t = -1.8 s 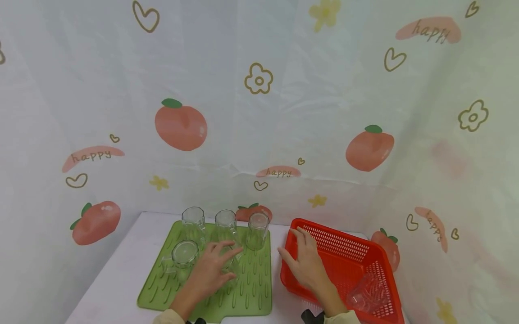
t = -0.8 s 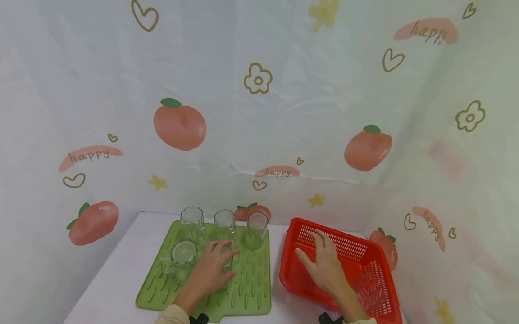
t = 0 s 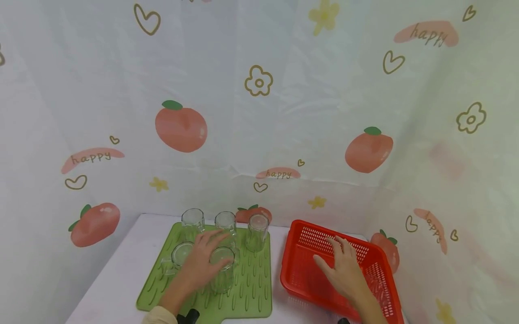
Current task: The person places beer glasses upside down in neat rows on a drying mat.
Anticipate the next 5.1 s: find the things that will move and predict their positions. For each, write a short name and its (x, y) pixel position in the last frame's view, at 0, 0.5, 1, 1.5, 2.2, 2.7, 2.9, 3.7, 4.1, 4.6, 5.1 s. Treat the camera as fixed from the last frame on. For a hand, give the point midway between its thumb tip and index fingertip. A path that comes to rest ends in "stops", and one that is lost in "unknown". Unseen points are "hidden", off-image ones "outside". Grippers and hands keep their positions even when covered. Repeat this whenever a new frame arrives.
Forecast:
clear glass beer mug: (365, 296) (365, 296) (365, 296) (365, 296) (365, 296) (365, 296) (365, 295) (363, 293) (361, 290) (358, 286) (352, 275)
left hand: (228, 248) (205, 239) (187, 242) (175, 247) (171, 258) (168, 264) (168, 265) (168, 278) stops
right hand: (320, 248) (335, 253) (347, 256) (355, 264) (354, 275) unknown

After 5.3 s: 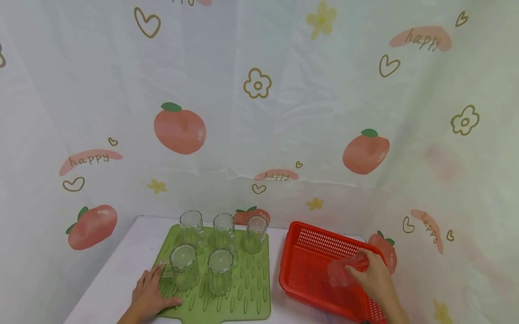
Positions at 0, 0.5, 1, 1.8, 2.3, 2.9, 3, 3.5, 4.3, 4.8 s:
clear glass beer mug: (348, 271) (341, 263) (330, 257) (304, 251) (291, 249) (279, 247) (277, 247) (268, 246) (257, 246) (253, 246)
left hand: (168, 283) (168, 283) (169, 283) (168, 284) (166, 281) (166, 267) (166, 263) (180, 240) (225, 228) (237, 230)
right hand: (352, 261) (347, 254) (338, 248) (313, 241) (300, 241) (291, 238) (289, 238) (282, 237) (272, 237) (268, 237)

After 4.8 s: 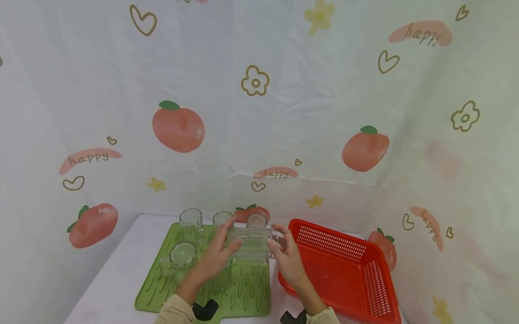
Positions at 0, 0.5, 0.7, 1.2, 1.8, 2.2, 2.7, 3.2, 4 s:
clear glass beer mug: (251, 244) (249, 245) (250, 247) (250, 248) (250, 251) (254, 256) (256, 264) (256, 268) (257, 269)
left hand: (235, 228) (238, 231) (239, 233) (243, 235) (249, 236) (259, 244) (266, 256) (267, 260) (266, 263)

